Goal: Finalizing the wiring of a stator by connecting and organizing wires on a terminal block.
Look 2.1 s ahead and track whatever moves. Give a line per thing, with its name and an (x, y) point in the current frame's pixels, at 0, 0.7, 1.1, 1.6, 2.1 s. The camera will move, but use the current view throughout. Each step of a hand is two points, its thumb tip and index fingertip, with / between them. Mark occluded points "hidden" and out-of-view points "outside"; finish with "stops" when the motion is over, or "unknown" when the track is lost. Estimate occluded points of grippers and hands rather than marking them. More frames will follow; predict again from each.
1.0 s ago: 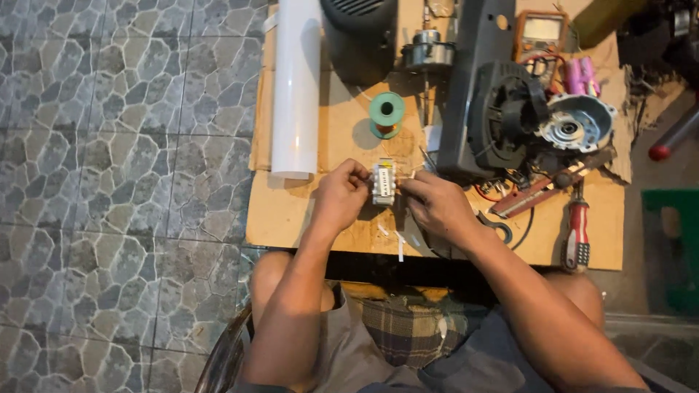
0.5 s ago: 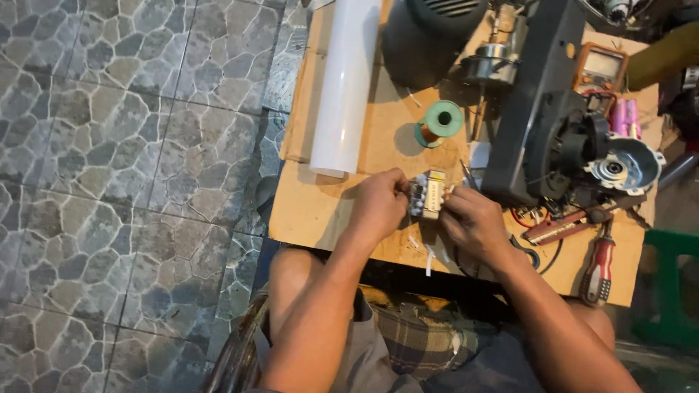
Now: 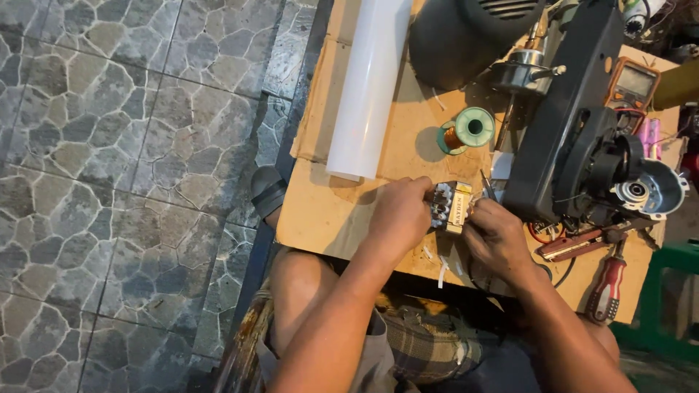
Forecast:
left hand: (421, 202)/(430, 197) (418, 206)/(424, 198) (422, 206)/(425, 198) (409, 198)/(409, 191) (408, 203)/(409, 196)
right hand: (463, 216)/(467, 232) (474, 220)/(476, 229) (472, 218)/(474, 222) stops

